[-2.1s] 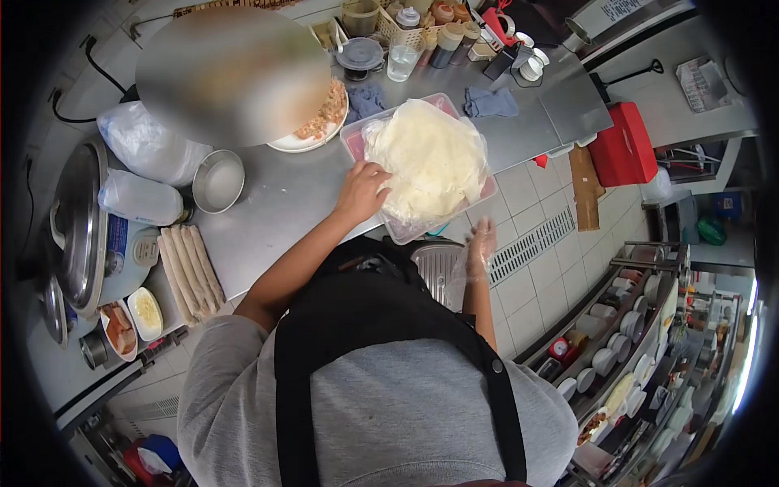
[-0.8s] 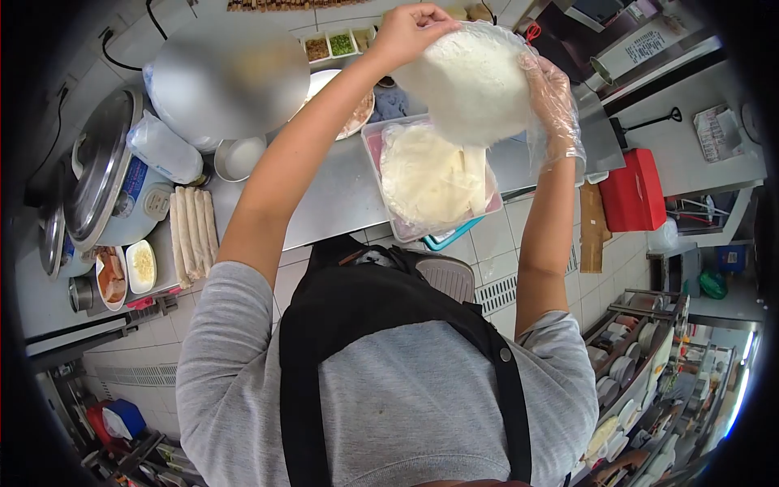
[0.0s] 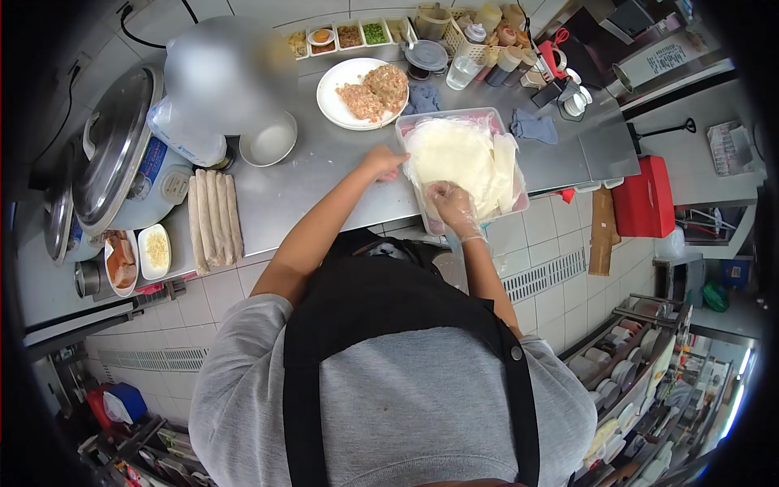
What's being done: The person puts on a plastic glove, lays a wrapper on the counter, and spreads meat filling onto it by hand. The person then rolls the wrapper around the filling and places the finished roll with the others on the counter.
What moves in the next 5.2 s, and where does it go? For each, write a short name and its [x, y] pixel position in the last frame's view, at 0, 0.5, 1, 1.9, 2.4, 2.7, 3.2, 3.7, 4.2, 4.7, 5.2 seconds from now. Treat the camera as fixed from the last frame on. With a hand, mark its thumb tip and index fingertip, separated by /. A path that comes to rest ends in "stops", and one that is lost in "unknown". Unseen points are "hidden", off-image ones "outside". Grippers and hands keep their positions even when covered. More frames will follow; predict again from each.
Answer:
round white spring roll wrapper: [449, 158] [451, 158] [462, 183] [322, 161] [353, 191] [340, 192] [330, 185] stops
thin pale wrapper sheet: hidden hidden hidden [497, 145] [476, 147] [468, 156] [466, 164] [475, 157] stops
left hand: [407, 156]/[393, 155] [417, 181]/[411, 182] [413, 159]/[413, 161] [277, 128]/[303, 119] [310, 205]/[305, 187] [291, 199]/[288, 187] [321, 198]/[326, 174] [279, 234]/[268, 219] [280, 233]/[269, 220] [273, 248]/[262, 235] [260, 214]/[256, 207]
right hand: [428, 192]/[431, 190] [420, 184]/[424, 185] [501, 155]/[496, 159] [528, 109]/[525, 109] [497, 103]/[496, 103] [503, 103]/[514, 101] [378, 157]/[382, 143] [349, 111]/[364, 84] [324, 118]/[327, 100] [307, 118]/[322, 93] [320, 122]/[331, 103]

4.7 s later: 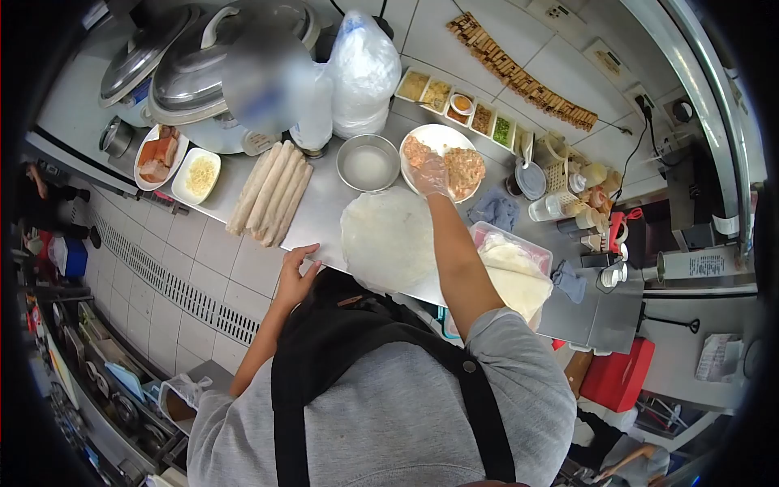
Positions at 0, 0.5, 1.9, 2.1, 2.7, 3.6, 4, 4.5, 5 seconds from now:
left hand: [318, 264]/[316, 247] [322, 225]/[321, 215] [329, 224]/[317, 212] stops
right hand: [407, 166]/[431, 153] [418, 180]/[435, 168] [445, 155]/[458, 152] [428, 176]/[451, 156] [433, 165]/[443, 159] [441, 166]/[448, 163] [428, 180]/[451, 162] [448, 176]/[457, 164] [459, 164]/[466, 155]

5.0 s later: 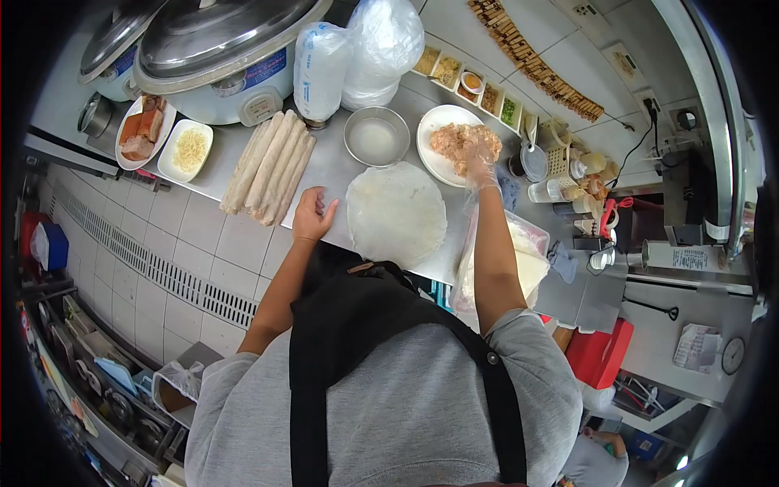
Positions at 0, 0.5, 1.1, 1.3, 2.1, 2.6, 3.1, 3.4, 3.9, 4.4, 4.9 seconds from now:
round white spring roll wrapper: [397, 215] [397, 215] [397, 215] [397, 215] [412, 238] [413, 233] [407, 221] [402, 233] stops
portion of minced meat filling: hidden hidden hidden hidden hidden hidden hidden hidden [447, 160] [442, 156] [384, 215]
left hand: [336, 202]/[324, 189] [337, 202]/[324, 189] [337, 202]/[324, 190] [336, 202]/[324, 190] [406, 281]/[434, 263] [407, 218]/[416, 208] [373, 228]/[381, 210] [360, 228]/[360, 211] [361, 229]/[358, 210] [349, 228]/[358, 216] [355, 220]/[349, 210]
right hand: [468, 143]/[474, 134] [454, 152]/[456, 141] [463, 142]/[464, 143] [453, 146]/[452, 139] [449, 171]/[456, 150] [462, 155]/[462, 146] [435, 185]/[443, 161] [437, 187]/[457, 161] [433, 184]/[448, 149] [438, 166]/[436, 153] [415, 202]/[409, 195]

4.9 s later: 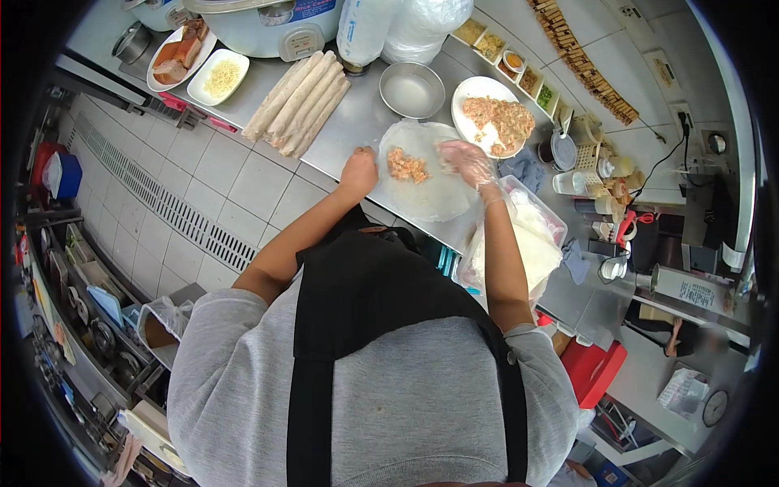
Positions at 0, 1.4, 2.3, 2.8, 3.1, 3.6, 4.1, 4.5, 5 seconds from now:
portion of minced meat filling: [407, 166] [385, 167] [382, 168] [382, 171] [379, 171] [387, 174] stops
right hand: [440, 157]/[436, 150] [376, 179]/[386, 152] [384, 177]/[385, 171] [374, 179]/[376, 162] [375, 179]/[379, 162] [395, 183]/[394, 170] [382, 175]/[383, 170] [374, 182]/[381, 168] [389, 184]/[391, 170]

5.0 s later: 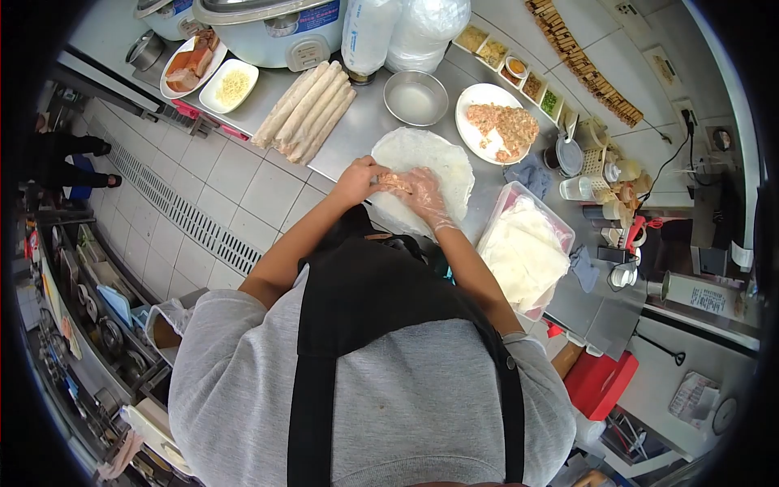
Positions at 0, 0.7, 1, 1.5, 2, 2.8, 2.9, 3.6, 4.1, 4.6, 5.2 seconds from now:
left hand: [380, 189]/[388, 171] [390, 188]/[396, 179] [382, 190]/[391, 176] [373, 177]/[380, 159] [384, 185]/[394, 169] [389, 182]/[393, 170] [389, 181]/[392, 169] [395, 184]/[399, 175] [380, 172]/[382, 156] [383, 184]/[398, 154] [401, 192]/[408, 173]
right hand: [394, 190]/[397, 177] [403, 191]/[403, 191] [397, 192]/[400, 184] [387, 183]/[393, 160] [398, 192]/[405, 162] [393, 188]/[399, 173] [397, 191]/[403, 175] [405, 188]/[408, 184] [396, 189]/[403, 178] [424, 200]/[433, 178] [414, 192]/[416, 186]

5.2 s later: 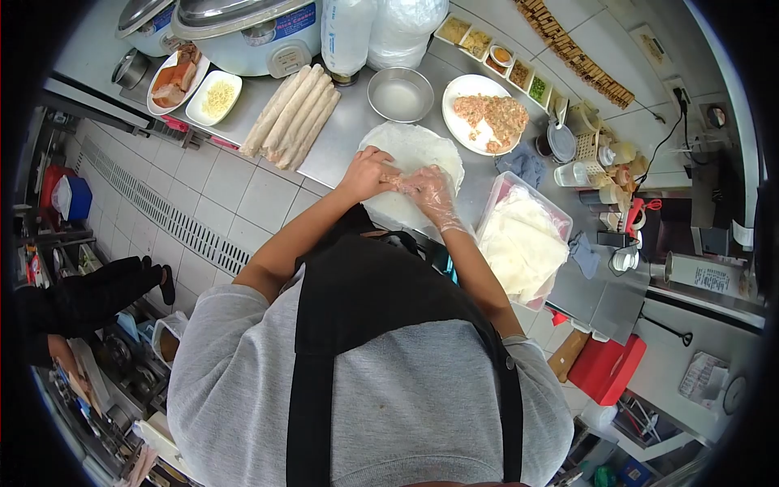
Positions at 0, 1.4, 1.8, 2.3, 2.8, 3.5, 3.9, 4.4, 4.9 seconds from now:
left hand: [392, 190]/[397, 171] [396, 192]/[401, 178] [404, 193]/[407, 181] [383, 173]/[383, 169] [383, 187]/[391, 152] [381, 191]/[392, 149] [392, 192]/[400, 166] [403, 190]/[408, 152] [379, 186]/[375, 147]
right hand: [405, 189]/[407, 183] [405, 191]/[413, 168] [414, 191]/[420, 165] [393, 183]/[393, 157] [387, 191]/[400, 146] [404, 196]/[414, 156] [421, 200]/[427, 159] [425, 193]/[440, 163] [408, 187]/[410, 156]

